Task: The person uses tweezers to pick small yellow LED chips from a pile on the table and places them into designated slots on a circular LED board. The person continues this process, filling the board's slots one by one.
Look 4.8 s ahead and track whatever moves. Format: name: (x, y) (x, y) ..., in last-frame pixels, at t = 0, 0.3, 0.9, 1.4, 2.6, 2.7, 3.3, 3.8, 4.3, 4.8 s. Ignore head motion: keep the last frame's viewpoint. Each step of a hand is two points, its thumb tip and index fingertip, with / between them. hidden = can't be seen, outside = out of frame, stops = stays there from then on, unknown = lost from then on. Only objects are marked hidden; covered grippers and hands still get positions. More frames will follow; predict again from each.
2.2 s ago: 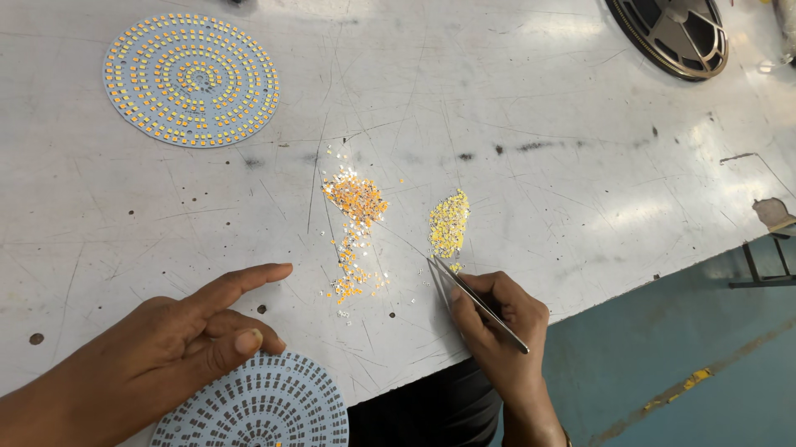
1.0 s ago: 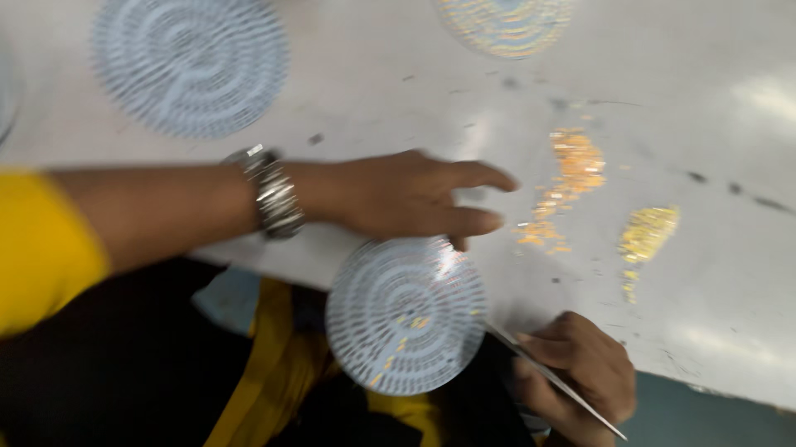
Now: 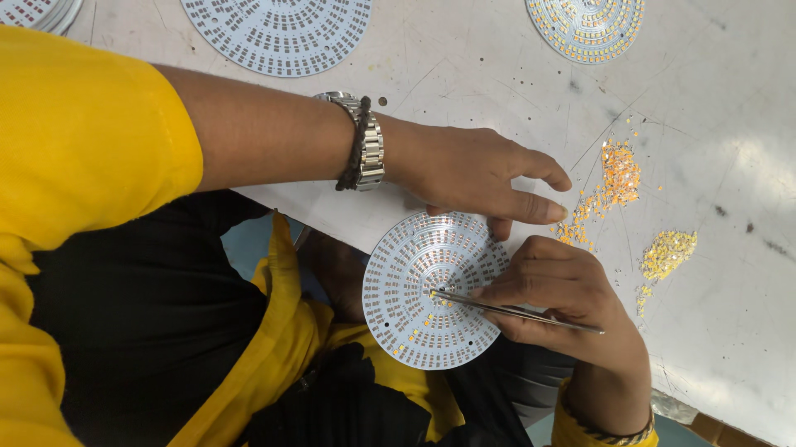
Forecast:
metal tweezers: (520, 313) (518, 312) (615, 381) (607, 394) (618, 375) (617, 374) (562, 363) (510, 321) (513, 319) (522, 326)
left hand: (555, 221)/(559, 186) (556, 222)/(560, 188) (544, 235)/(554, 202) (467, 222)/(484, 202) (456, 224)/(471, 201) (458, 223)/(470, 200) (547, 226)/(554, 193) (551, 221)/(556, 189) stops
right hand: (491, 323)/(483, 292) (490, 322)/(481, 291) (580, 359)/(592, 348) (589, 371)/(598, 367) (604, 349)/(614, 346) (605, 349)/(613, 346) (527, 327)/(538, 322) (480, 320)/(493, 302) (479, 317)/(489, 298) (487, 316)/(498, 300)

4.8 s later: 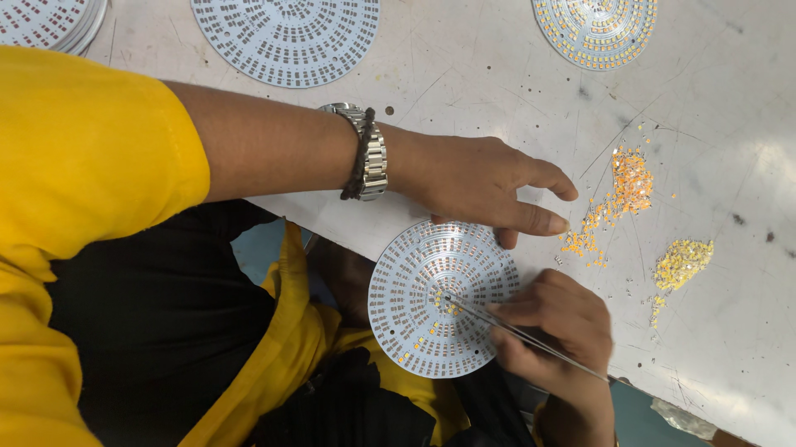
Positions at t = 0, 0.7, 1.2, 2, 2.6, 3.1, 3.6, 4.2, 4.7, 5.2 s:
metal tweezers: (527, 339) (509, 357) (510, 356) (506, 354) (657, 406) (630, 394) (615, 384) (616, 386) (533, 396) (489, 366)
left hand: (561, 234)/(567, 199) (559, 236)/(568, 199) (557, 236)/(564, 199) (558, 236)/(567, 201) (478, 235)/(505, 213) (454, 232)/(474, 208) (461, 233)/(477, 209) (476, 231)/(497, 209) (529, 238)/(542, 204) (536, 238)/(551, 200)
right hand: (492, 328)/(503, 311) (473, 342)/(489, 329) (475, 341)/(490, 330) (472, 341)/(485, 326) (645, 374)/(646, 371) (615, 365)/(623, 365) (594, 358)/(609, 358) (594, 362)/(609, 360) (519, 363)/(530, 365) (461, 344)/(478, 335)

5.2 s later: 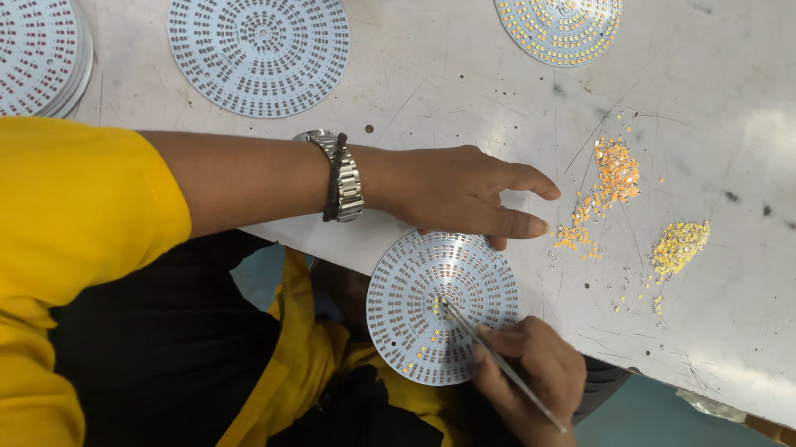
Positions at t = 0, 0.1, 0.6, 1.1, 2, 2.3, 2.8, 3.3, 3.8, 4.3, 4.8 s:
metal tweezers: (504, 365) (509, 361) (500, 360) (616, 380) (621, 385) (623, 382) (484, 370) (484, 372) (528, 383) (594, 340) (601, 340)
left hand: (534, 234)/(547, 196) (538, 236)/(550, 197) (540, 235)/(550, 196) (518, 237)/(532, 202) (470, 233)/(487, 210) (489, 239)/(511, 215) (538, 232)/(548, 196) (540, 240)/(555, 199) (517, 239)/(532, 204) (507, 238)/(522, 210) (510, 240)/(526, 207)
right hand: (474, 345)/(490, 335) (479, 343)/(494, 336) (470, 340)/(485, 330) (599, 347)/(607, 343) (606, 357)/(616, 354) (608, 360)/(618, 354) (466, 353)/(484, 344) (461, 350)/(480, 342) (501, 341)/(518, 340) (578, 312)/(592, 313) (590, 315)/(598, 310)

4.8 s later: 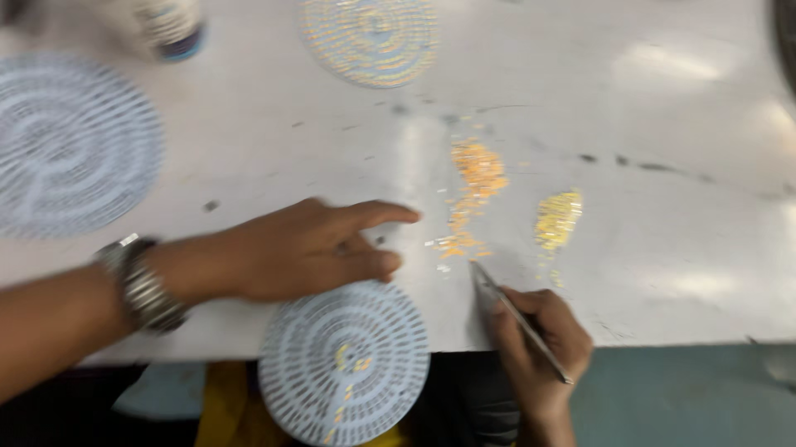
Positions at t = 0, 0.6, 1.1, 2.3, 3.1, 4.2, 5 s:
metal tweezers: (522, 323) (458, 343) (440, 324) (438, 322) (561, 341) (515, 307) (522, 305)
left hand: (392, 266)/(411, 222) (420, 230)/(432, 190) (426, 232)/(436, 179) (423, 234)/(435, 181) (406, 243)/(423, 200) (396, 247)/(419, 208) (398, 246)/(416, 209)
right hand: (506, 302)/(512, 295) (434, 366)/(415, 333) (427, 347)/(401, 323) (424, 346)/(398, 324) (524, 328)/(535, 317) (489, 290)/(500, 280) (497, 290)/(503, 279)

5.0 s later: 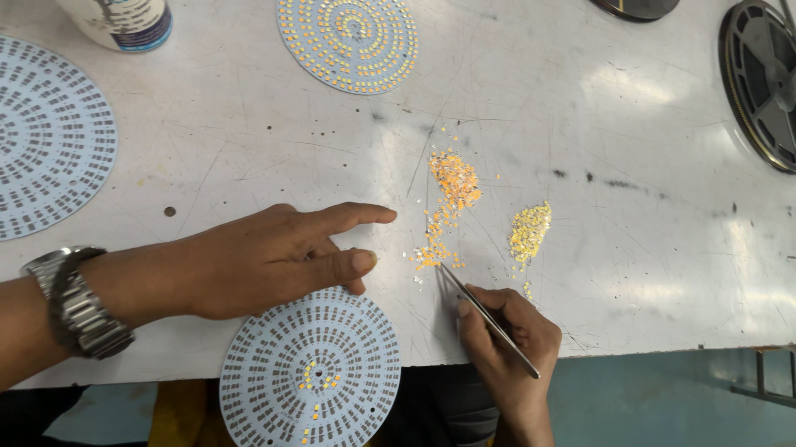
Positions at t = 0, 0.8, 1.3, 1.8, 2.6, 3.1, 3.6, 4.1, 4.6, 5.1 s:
metal tweezers: (490, 320) (406, 355) (495, 336) (480, 319) (478, 315) (465, 337) (406, 362) (423, 360) (511, 319) (471, 323)
left hand: (366, 260)/(387, 220) (393, 245)/(407, 202) (381, 247)/(397, 208) (368, 257)/(392, 219) (372, 254)/(395, 217) (381, 252)/(395, 216) (389, 245)/(406, 201) (390, 246)/(404, 201) (363, 276)/(389, 227) (364, 271)/(387, 230)
right hand: (466, 304)/(473, 294) (382, 373)/(369, 343) (442, 318)/(447, 309) (456, 305)/(461, 296) (453, 302)/(459, 289) (431, 321)/(442, 306) (382, 374)/(374, 346) (388, 369)/(386, 342) (491, 304)/(489, 301) (445, 307)/(455, 297)

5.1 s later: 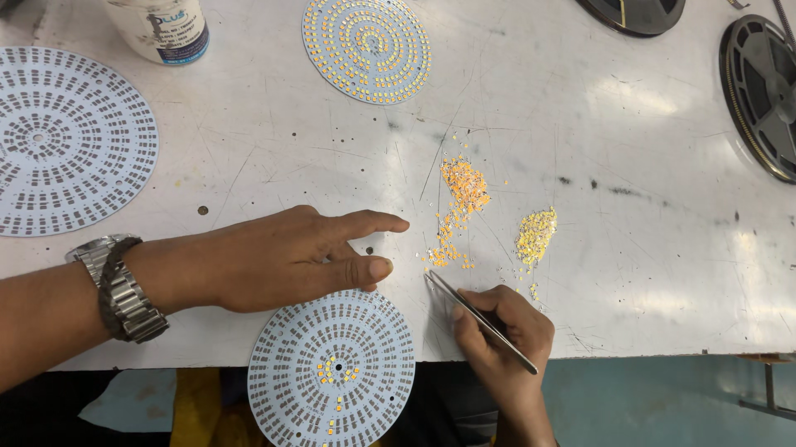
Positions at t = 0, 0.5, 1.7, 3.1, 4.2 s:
metal tweezers: (483, 322) (484, 319) (419, 378) (477, 308) (418, 389)
left hand: (386, 267)/(403, 231) (386, 267)/(404, 228) (406, 261)/(416, 218) (392, 267)/(408, 226) (404, 260)/(413, 218)
right hand: (457, 306)/(467, 297) (458, 303)/(468, 294) (384, 362)/(396, 355) (453, 292)/(462, 284) (388, 372)/(405, 367)

